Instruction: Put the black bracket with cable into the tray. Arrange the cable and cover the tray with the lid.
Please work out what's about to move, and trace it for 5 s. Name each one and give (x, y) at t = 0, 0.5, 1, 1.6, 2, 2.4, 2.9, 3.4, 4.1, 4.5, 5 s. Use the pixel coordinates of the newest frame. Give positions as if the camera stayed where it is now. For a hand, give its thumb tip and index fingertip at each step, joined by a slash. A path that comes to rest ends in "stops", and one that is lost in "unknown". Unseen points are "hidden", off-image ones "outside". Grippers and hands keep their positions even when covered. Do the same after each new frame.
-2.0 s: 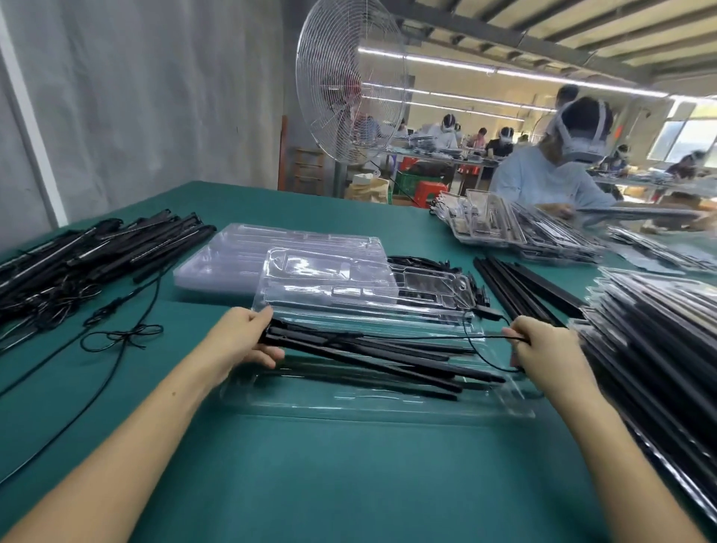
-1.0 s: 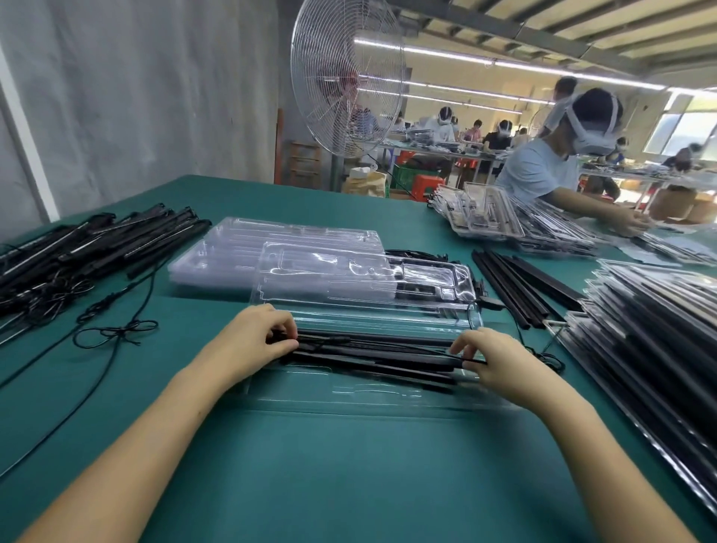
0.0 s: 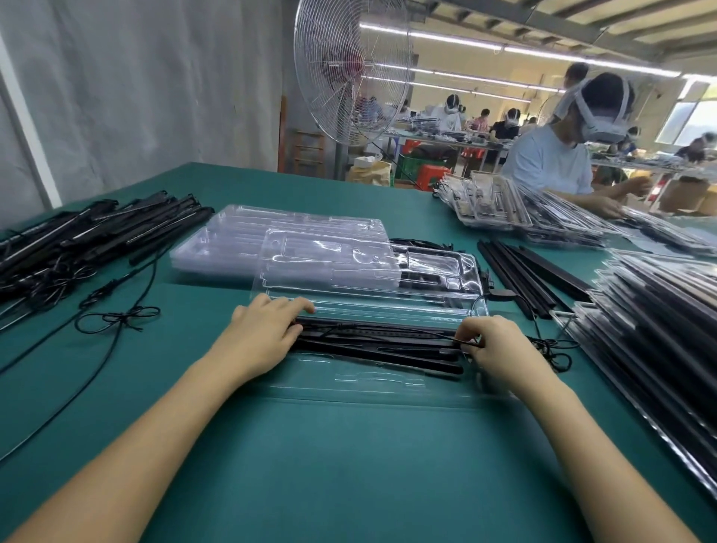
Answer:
left hand: (302, 316)/(313, 304) (295, 319)/(305, 315) (289, 320)/(303, 320) (305, 324)/(306, 318) (311, 331)/(305, 319) (311, 328)/(303, 316) (322, 332)/(301, 320) (318, 334)/(299, 323) (311, 338)/(302, 326) (279, 322)/(303, 321) (277, 325)/(310, 328)
right hand: (464, 345)/(456, 346) (497, 343)/(479, 338) (513, 351)/(505, 346) (488, 346)/(478, 343) (440, 360)/(441, 347) (420, 361)/(433, 359) (420, 351)/(430, 357) (416, 368)/(432, 374) (436, 303)/(446, 313) (473, 322)/(451, 307) (465, 320)/(441, 280)

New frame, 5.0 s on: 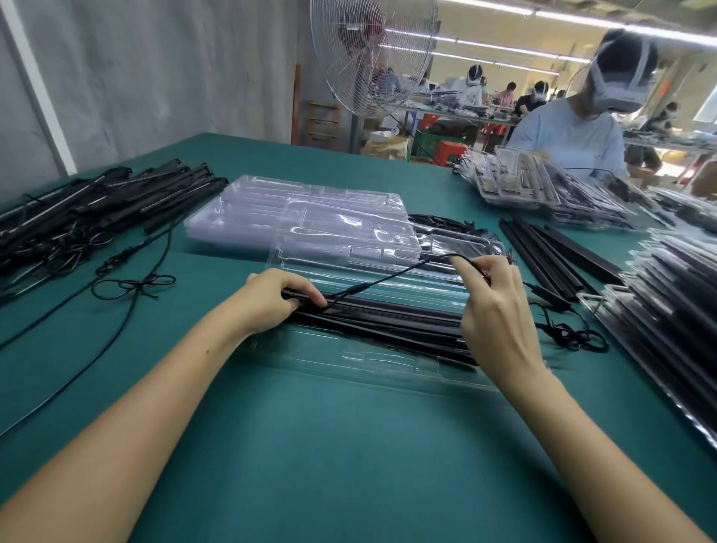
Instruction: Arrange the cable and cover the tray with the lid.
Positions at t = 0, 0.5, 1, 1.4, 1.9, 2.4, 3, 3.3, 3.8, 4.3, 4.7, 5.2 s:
left hand: (293, 298)/(327, 302) (290, 295)/(311, 307) (294, 298)/(312, 285) (315, 301)/(318, 295) (318, 304)/(318, 297) (325, 305)/(313, 296) (316, 305)/(306, 296) stops
right hand: (490, 299)/(466, 256) (436, 301)/(441, 269) (425, 343)/(434, 341) (466, 321)/(460, 319) (486, 323)/(455, 317) (487, 311)/(487, 300) (592, 341)/(557, 331) (577, 339)/(558, 330) (559, 304)/(551, 297) (541, 161)/(541, 161) (517, 186)/(526, 164) (480, 231)/(457, 248)

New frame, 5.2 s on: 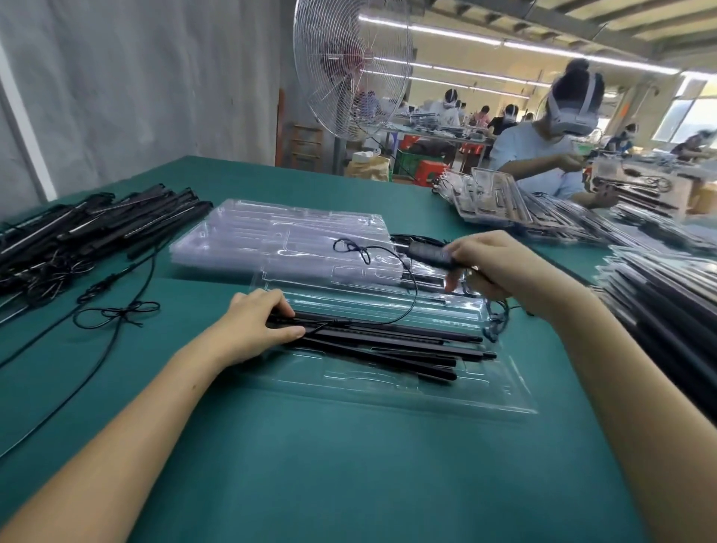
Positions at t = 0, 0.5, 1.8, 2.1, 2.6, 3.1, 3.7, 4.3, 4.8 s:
left hand: (304, 326)/(293, 317) (304, 326)/(293, 317) (305, 325)/(293, 316) (305, 326)/(293, 317) (304, 326)/(292, 318) (364, 321)/(354, 317) (378, 385)/(379, 385) (379, 385)/(378, 385) (373, 384)/(379, 384)
right hand: (455, 253)/(435, 269) (439, 313)/(423, 320) (371, 354)/(368, 358) (394, 379)/(377, 372) (366, 377)/(361, 368) (396, 367)/(371, 364) (528, 341)/(519, 329) (535, 267)/(544, 260) (546, 296)/(549, 297)

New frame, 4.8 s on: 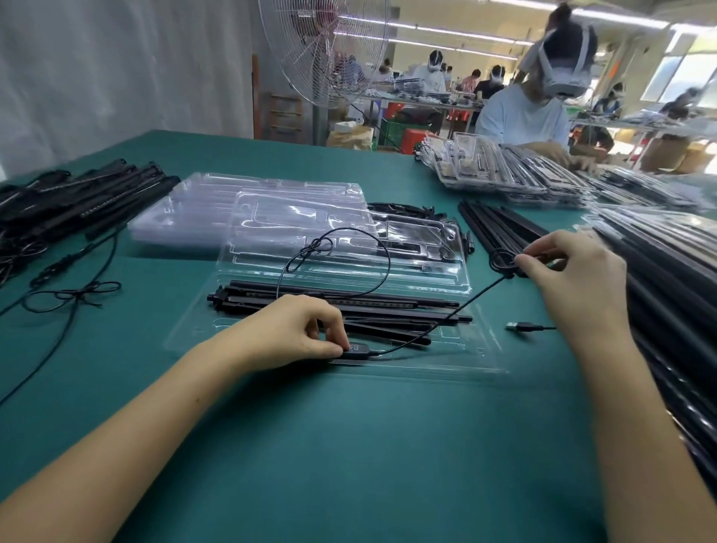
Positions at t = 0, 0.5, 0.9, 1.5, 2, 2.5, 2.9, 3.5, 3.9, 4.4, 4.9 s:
black bracket with cable: (339, 312) (345, 314) (346, 311) (343, 312) (335, 309) (351, 306) (355, 311) (346, 310) (341, 311) stops
left hand: (344, 353)/(350, 351) (310, 304)/(322, 301) (284, 276)/(278, 279) (313, 262)/(309, 264) (345, 144)/(357, 138) (465, 213)/(497, 210) (369, 296)/(322, 325) (326, 314)/(335, 313) (327, 341)/(340, 329) (332, 351)/(331, 345) (332, 347)/(327, 344)
right hand: (518, 254)/(522, 255) (489, 286)/(483, 278) (386, 350)/(391, 349) (392, 342)/(396, 348) (420, 289)/(419, 273) (315, 360)/(291, 290) (316, 361)/(289, 327) (399, 311)/(408, 327) (355, 346)/(350, 331) (347, 343)/(348, 340) (465, 274)/(475, 270)

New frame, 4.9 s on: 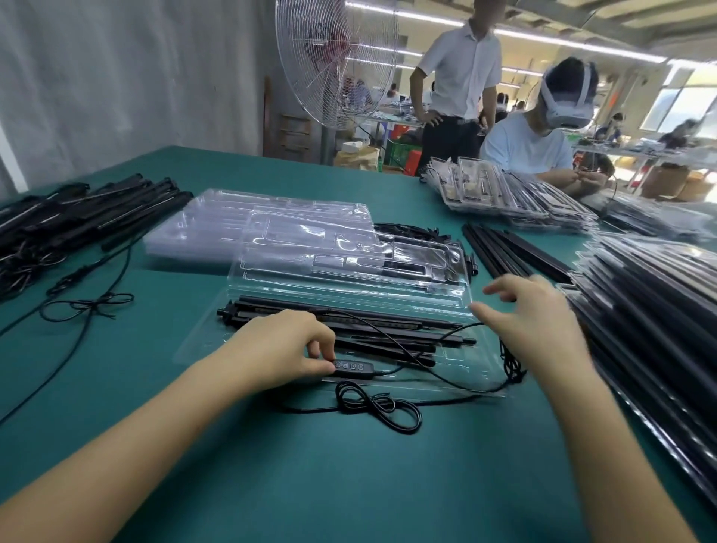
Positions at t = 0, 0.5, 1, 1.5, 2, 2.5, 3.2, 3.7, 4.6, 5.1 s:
left hand: (339, 365)/(333, 362) (340, 360)/(325, 365) (319, 320)/(323, 306) (320, 324)/(326, 325) (307, 332)/(326, 320) (363, 343)/(313, 350) (366, 359)/(311, 346) (366, 357)/(311, 346) (367, 352)/(329, 328) (423, 438)/(415, 405)
right hand: (470, 298)/(479, 294) (512, 333)/(515, 329) (512, 378)/(519, 373) (513, 384)/(511, 362) (503, 367)/(527, 358) (505, 303)/(506, 293) (486, 277)/(486, 292) (434, 342)/(442, 346) (435, 348)/(450, 356) (434, 353)/(459, 362)

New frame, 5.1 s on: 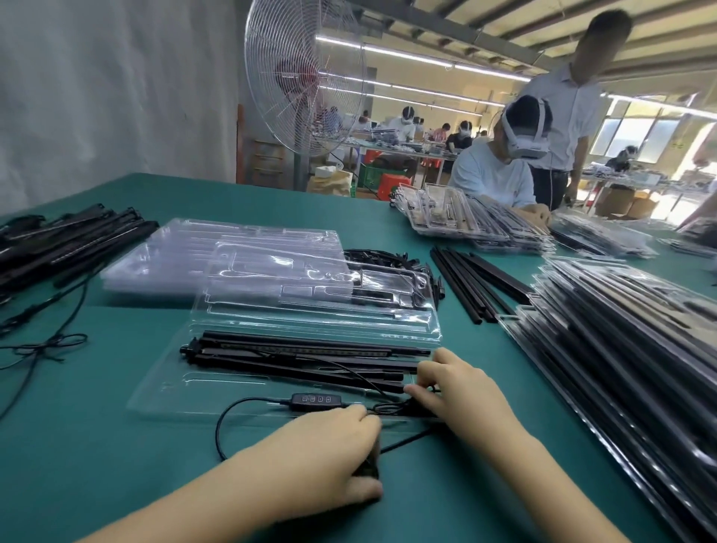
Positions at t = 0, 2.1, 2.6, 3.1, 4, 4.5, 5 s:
right hand: (401, 381)/(425, 389) (439, 374)/(438, 384) unknown

